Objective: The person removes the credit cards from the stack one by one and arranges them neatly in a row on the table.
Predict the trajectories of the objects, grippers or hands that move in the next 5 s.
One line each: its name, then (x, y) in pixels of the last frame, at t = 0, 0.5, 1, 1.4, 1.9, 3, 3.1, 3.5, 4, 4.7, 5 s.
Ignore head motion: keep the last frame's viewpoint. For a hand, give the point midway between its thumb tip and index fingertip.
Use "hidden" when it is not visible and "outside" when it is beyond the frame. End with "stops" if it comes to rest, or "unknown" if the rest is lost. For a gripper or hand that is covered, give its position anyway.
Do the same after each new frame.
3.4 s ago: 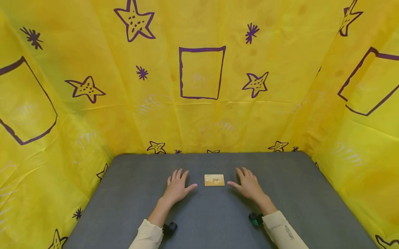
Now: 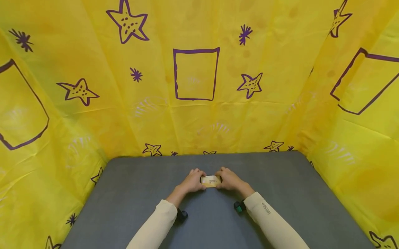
yellow and cream credit card: (211, 181) (211, 181) (211, 181) (210, 180) (210, 180) (192, 192) (189, 194) (179, 198) (169, 198) (150, 202) (144, 204)
left hand: (204, 184) (204, 184) (204, 184) (204, 184) (203, 183) (184, 195) (181, 196) (171, 201) (160, 202) (141, 207) (134, 208)
right hand: (213, 184) (213, 184) (213, 183) (213, 183) (212, 183) (196, 195) (193, 196) (182, 201) (172, 201) (153, 206) (146, 208)

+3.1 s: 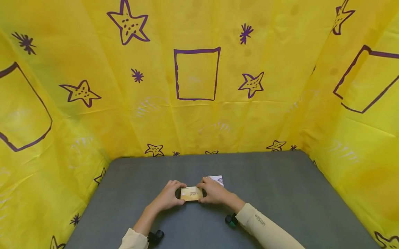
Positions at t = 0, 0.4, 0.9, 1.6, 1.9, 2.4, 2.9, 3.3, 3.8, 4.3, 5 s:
yellow and cream credit card: (191, 194) (182, 197) (172, 197) (154, 201) (149, 203) (143, 202) (142, 204) stops
left hand: (183, 196) (173, 201) (162, 202) (144, 207) (137, 208) (132, 209) stops
right hand: (195, 196) (185, 201) (174, 202) (155, 206) (148, 208) (144, 207) (143, 210) stops

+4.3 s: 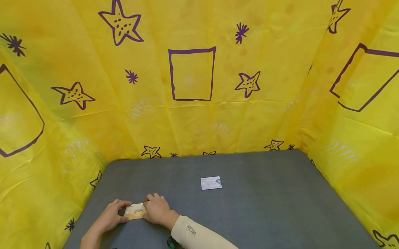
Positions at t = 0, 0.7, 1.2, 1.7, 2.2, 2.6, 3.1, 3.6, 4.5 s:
left hand: (127, 215) (127, 214) (126, 211) (132, 200) (141, 193) (150, 189) (162, 186) (176, 185) (193, 184)
right hand: (139, 215) (139, 215) (140, 210) (148, 202) (162, 194) (171, 188) (179, 184) (188, 180) (205, 179)

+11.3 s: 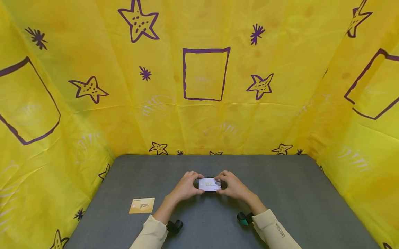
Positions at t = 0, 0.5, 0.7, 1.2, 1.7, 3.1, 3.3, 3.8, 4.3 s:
white credit card: (209, 184) (205, 185) (202, 185) (196, 188) (189, 189) (172, 198) (170, 200) (168, 202) (166, 204)
left hand: (201, 187) (197, 187) (195, 188) (187, 190) (180, 191) (161, 202) (159, 204) (156, 207) (153, 208)
right hand: (213, 188) (209, 188) (206, 189) (199, 192) (192, 192) (174, 201) (171, 203) (168, 205) (167, 208)

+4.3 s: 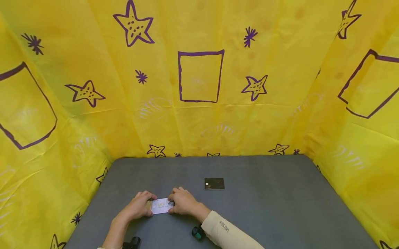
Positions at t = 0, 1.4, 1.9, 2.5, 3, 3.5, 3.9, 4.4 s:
left hand: (151, 211) (151, 210) (151, 210) (151, 209) (163, 195) (182, 189) (193, 186) (200, 184)
right hand: (165, 209) (164, 210) (164, 210) (164, 209) (179, 195) (196, 186) (205, 183) (213, 184)

